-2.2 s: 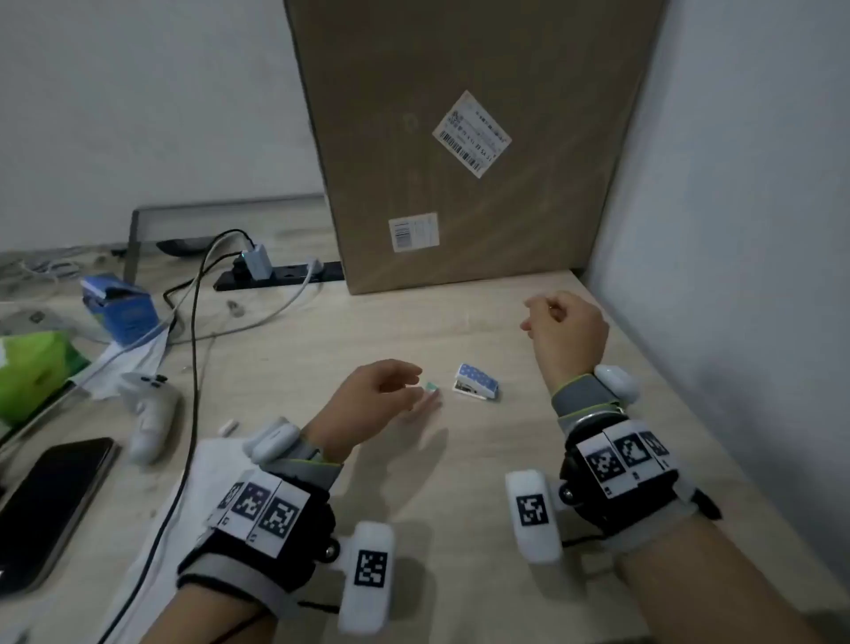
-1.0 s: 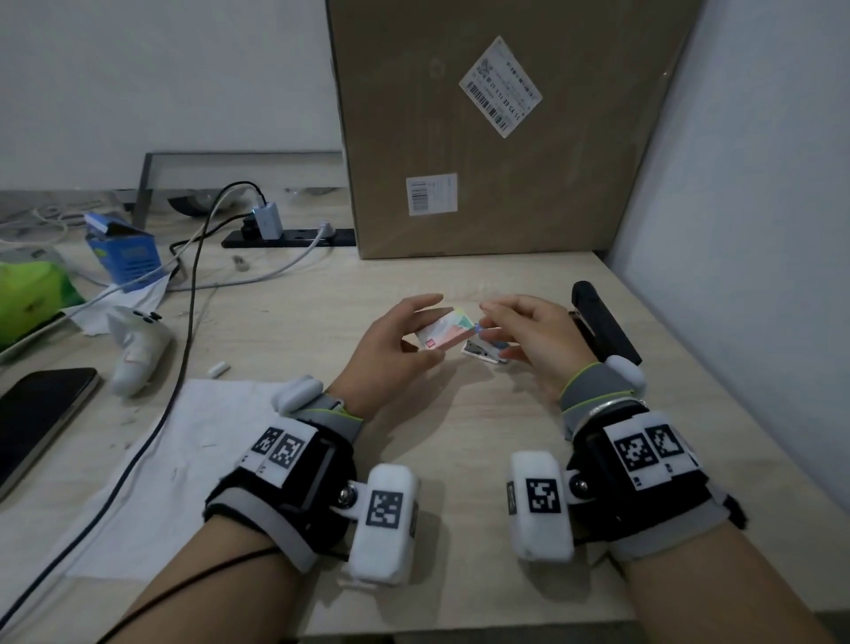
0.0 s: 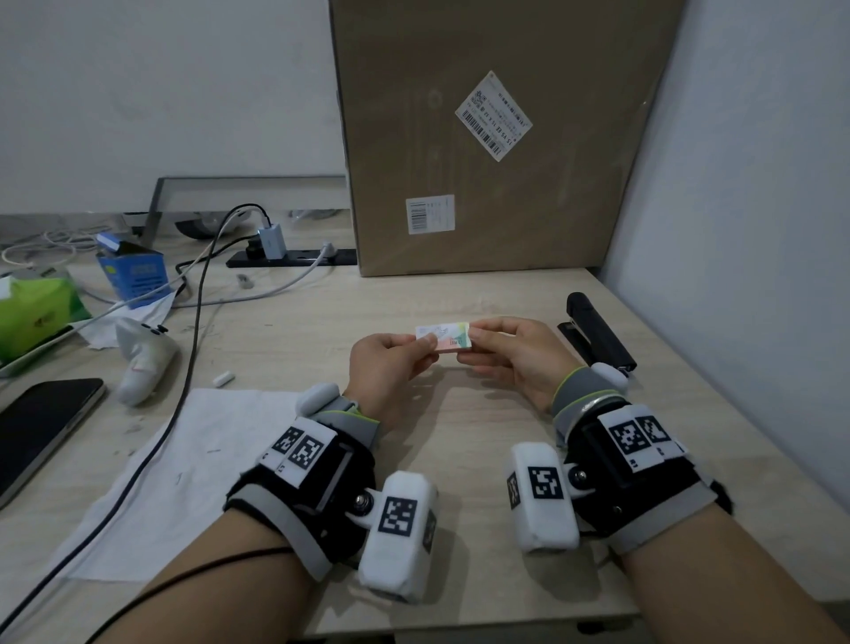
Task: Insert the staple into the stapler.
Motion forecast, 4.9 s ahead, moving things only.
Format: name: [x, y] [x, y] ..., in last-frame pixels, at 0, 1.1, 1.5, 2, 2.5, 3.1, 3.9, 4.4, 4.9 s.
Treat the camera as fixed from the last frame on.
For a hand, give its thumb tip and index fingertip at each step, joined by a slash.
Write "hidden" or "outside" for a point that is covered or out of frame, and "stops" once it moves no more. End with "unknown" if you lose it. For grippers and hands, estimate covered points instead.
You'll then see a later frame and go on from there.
small colorful staple box: [444, 337] [435, 339] [423, 338] [418, 339] [410, 335] [402, 332] [416, 340] [418, 340] [393, 332]
short strip of staples: hidden hidden hidden hidden [462, 332] [445, 383] stops
left hand: [433, 339]/[433, 347] [443, 336]/[402, 331] [441, 329]/[401, 312] [438, 329]/[400, 310] [421, 322]/[383, 311] [420, 319]/[379, 315] [435, 331]/[397, 319] [439, 329]/[400, 314] [400, 319]/[362, 321]
right hand: [468, 330]/[463, 328] [473, 330]/[459, 326] [469, 331]/[462, 320] [449, 352]/[448, 335] [458, 334]/[463, 323] [447, 390]/[435, 376] [444, 355]/[441, 332] [449, 350]/[452, 340] [455, 356]/[451, 349]

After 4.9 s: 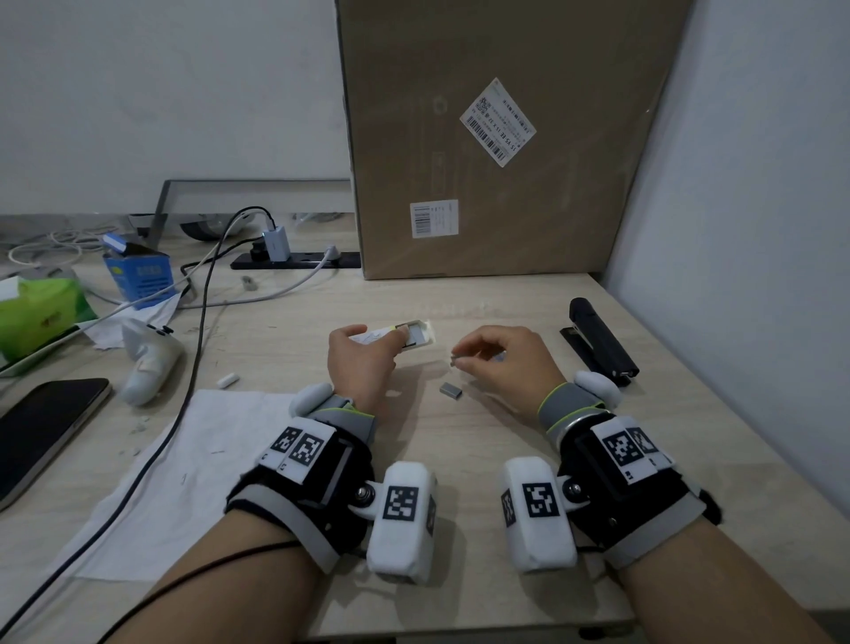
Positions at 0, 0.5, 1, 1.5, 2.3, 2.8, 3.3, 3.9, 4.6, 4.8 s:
small colorful staple box: [397, 336] [406, 337] [427, 338] [440, 338] [441, 329] hidden hidden hidden hidden hidden
blue and white mini stapler: [493, 353] [493, 353] [493, 353] [493, 353] [493, 353] [481, 347] [449, 338] [486, 332] [439, 322] [447, 323]
short strip of staples: [456, 359] [469, 382] [469, 382] [469, 382] [469, 382] [469, 382] [469, 382] [469, 382] [467, 383] [481, 346]
left hand: [404, 323]/[366, 324] [422, 323]/[387, 324] [442, 332]/[412, 318] [454, 345]/[443, 322] [427, 327]/[431, 315] [415, 342]/[406, 325] [455, 350]/[441, 353] [462, 350]/[451, 343] [416, 328]/[409, 329] [422, 330]/[415, 330]
right hand: [458, 360]/[454, 354] [461, 360]/[458, 346] [463, 340]/[459, 318] [463, 341]/[467, 328] [445, 360]/[462, 297] [471, 342]/[473, 331] [448, 342]/[452, 317] [534, 301]/[501, 328] [464, 387]/[467, 381] [482, 342]/[478, 352]

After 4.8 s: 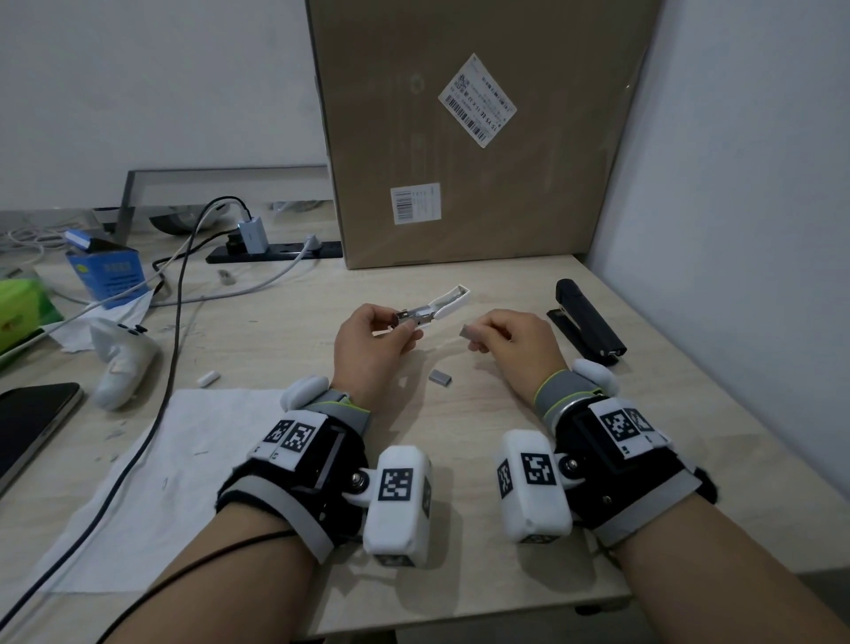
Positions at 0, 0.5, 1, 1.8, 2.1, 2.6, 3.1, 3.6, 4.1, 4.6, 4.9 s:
blue and white mini stapler: [433, 308] [451, 336] [453, 335] [447, 336] [448, 335] [446, 336] [466, 321] [461, 309] [458, 318] [446, 337] [440, 341]
short strip of staples: [469, 332] [465, 321] [478, 315] [449, 328] [451, 327] [448, 332] hidden hidden hidden hidden hidden
left hand: [408, 318]/[401, 318] [439, 341]/[427, 337] [438, 343]/[426, 341] [451, 340]/[437, 339] [448, 344]/[439, 336] [449, 348]/[440, 339] [447, 339]/[435, 331] [440, 333]/[432, 328] [457, 332]/[455, 326] [430, 326]/[440, 334] [426, 329]/[436, 336]
right hand: [470, 328]/[466, 338] [472, 319]/[461, 316] [473, 321]/[469, 308] [450, 328]/[445, 324] [452, 329]/[447, 324] [446, 334]/[445, 328] [460, 313]/[473, 272] [484, 291]/[478, 274] [448, 325]/[456, 308] [439, 339]/[441, 321] [444, 342]/[442, 323]

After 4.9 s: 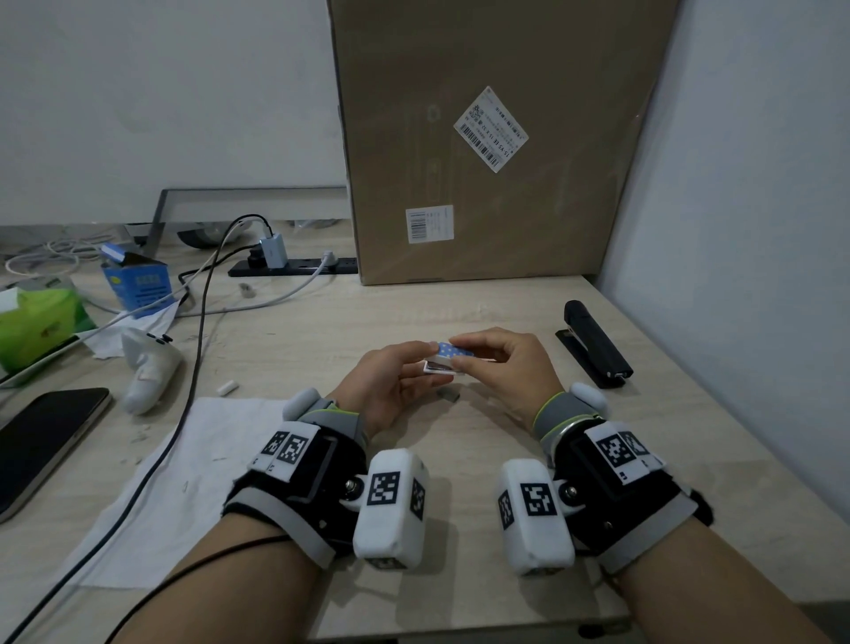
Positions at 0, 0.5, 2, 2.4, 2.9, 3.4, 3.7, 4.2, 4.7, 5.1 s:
blue and white mini stapler: [449, 359] [448, 357] [496, 355] stops
large black stapler: [595, 343] [595, 343] [568, 316] [466, 329] [465, 340] [482, 340] [506, 338] [512, 334] [479, 316] [473, 315]
short strip of staples: [449, 394] [449, 394] [449, 394] [449, 394] [449, 394] [449, 394] [449, 394] [449, 394] [449, 394] [451, 364]
left hand: [437, 346]/[446, 353] [438, 345]/[445, 354] [420, 335]/[427, 333] [446, 333]/[441, 302] [462, 352]/[444, 351] [452, 354]/[434, 349] [454, 354]/[434, 350] [446, 342]/[458, 326] [426, 326]/[434, 312] [423, 328]/[429, 313]
right hand: [453, 359]/[452, 341] [456, 364]/[454, 342] [573, 335]/[574, 330] [476, 340]/[470, 302] [459, 348]/[466, 323] [484, 319]/[496, 315] [545, 295]/[536, 316] [579, 317]/[542, 322] [446, 392]/[443, 375] [453, 367]/[450, 362]

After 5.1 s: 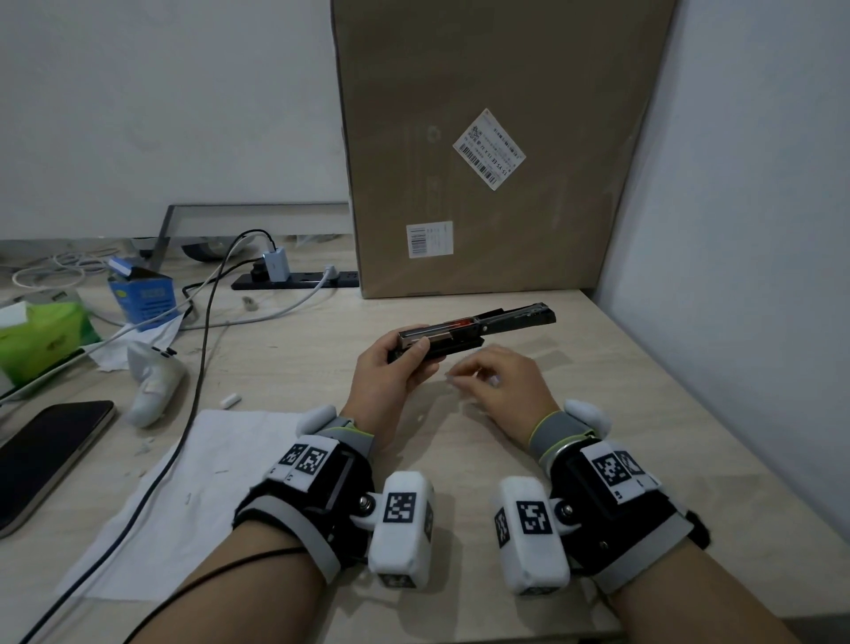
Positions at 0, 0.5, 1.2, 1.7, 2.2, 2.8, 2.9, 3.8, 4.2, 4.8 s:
small colorful staple box: hidden hidden hidden hidden hidden hidden hidden [395, 374] [399, 383] [438, 371]
blue and white mini stapler: [492, 372] [492, 372] [492, 372] [492, 372] [492, 372] [492, 372] [492, 372] [492, 372] [492, 372] [486, 352]
large black stapler: [471, 331] [503, 370] [501, 373] [479, 320] [464, 348] [450, 369] [447, 367] [576, 346] [579, 354] [579, 354]
short strip of staples: [450, 378] [457, 354] hidden hidden hidden hidden hidden hidden hidden hidden
left hand: [423, 342]/[429, 328] [458, 374]/[468, 357] [461, 382]/[471, 369] [425, 341]/[434, 329] [454, 364]/[462, 347] [420, 344]/[433, 353] [422, 335]/[432, 349] [409, 368]/[413, 361] [396, 394]/[401, 359] [439, 383]/[431, 349]
right hand: [452, 380]/[450, 376] [462, 357]/[460, 349] [454, 371]/[453, 356] [545, 327]/[520, 347] [486, 338]/[481, 320] [459, 362]/[456, 339] [461, 363]/[456, 347] [566, 358]/[600, 356] [499, 372]/[484, 343] [492, 379]/[482, 344]

